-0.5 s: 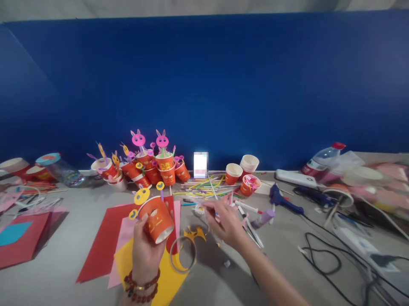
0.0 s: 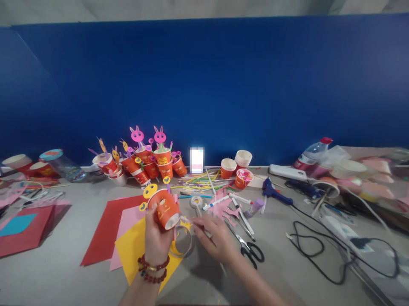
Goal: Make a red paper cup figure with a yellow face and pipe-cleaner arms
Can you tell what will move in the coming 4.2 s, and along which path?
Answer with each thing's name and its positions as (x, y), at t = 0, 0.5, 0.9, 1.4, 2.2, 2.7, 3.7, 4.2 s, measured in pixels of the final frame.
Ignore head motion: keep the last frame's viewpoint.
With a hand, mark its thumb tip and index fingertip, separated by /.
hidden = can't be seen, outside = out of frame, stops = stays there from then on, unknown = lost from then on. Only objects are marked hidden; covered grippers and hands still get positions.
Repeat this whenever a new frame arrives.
red paper cup figure with yellow face: (164, 209) (166, 207) (166, 209) (167, 211) (168, 212) (172, 213) (180, 212) (177, 211)
left hand: (157, 202)/(162, 194) (158, 200)/(163, 195) (158, 203)/(163, 200) (160, 206)/(164, 200) (164, 208)/(161, 204) (167, 207)/(165, 204) (192, 225)/(197, 219) (194, 225)/(196, 219)
right hand: (196, 225)/(191, 223) (196, 230)/(192, 232) (194, 232)/(191, 236) (197, 234)/(195, 240) (199, 232)/(196, 240) (193, 232)/(191, 230) (200, 227)/(196, 231) (198, 226)/(195, 226)

